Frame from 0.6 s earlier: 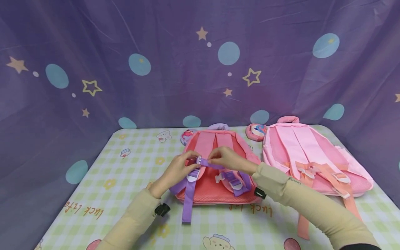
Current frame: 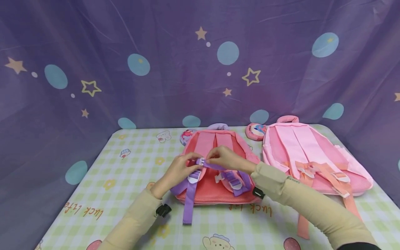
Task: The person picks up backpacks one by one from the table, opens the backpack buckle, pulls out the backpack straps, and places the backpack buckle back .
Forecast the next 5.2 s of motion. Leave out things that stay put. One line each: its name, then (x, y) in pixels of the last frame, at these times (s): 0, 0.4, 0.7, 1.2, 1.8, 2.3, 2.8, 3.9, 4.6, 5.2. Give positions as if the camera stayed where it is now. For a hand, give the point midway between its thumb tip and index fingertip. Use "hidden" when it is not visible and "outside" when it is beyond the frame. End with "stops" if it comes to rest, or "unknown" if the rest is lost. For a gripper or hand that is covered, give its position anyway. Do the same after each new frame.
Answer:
purple backpack chest strap: (209, 165) (210, 165) (209, 164) (210, 164) (209, 165) (210, 165) (209, 165) (202, 164) stops
right hand: (202, 162) (202, 162) (205, 162) (208, 162) (205, 162) (206, 162) (210, 164) (205, 163) (208, 164) (210, 163)

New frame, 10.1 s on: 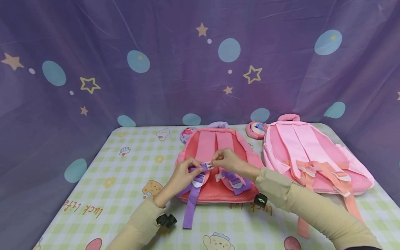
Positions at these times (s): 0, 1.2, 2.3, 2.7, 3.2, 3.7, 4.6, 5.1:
small white plastic buckle: (209, 165) (212, 169) (215, 170) stops
purple backpack chest strap: (202, 167) (204, 172) (208, 181) (209, 183) (216, 186) (216, 181) stops
left hand: (197, 169) (201, 181) (205, 194) (206, 196) (208, 191) (205, 173) (208, 170) (208, 169)
right hand: (207, 164) (209, 167) (211, 169) stops

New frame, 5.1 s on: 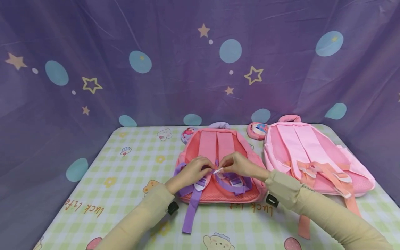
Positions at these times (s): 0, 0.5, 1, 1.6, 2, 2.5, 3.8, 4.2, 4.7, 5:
small white plastic buckle: (219, 170) (220, 171) (223, 175) (226, 176) (226, 175) (226, 175) (226, 179) (226, 180) (226, 183) (226, 184)
left hand: (209, 169) (209, 169) (209, 169) (212, 172) (215, 175) (216, 176) (208, 170) (205, 168) stops
right hand: (214, 171) (217, 171) (220, 175) (222, 175) (222, 175) (222, 175) (222, 179) (222, 180) (222, 182) (222, 184)

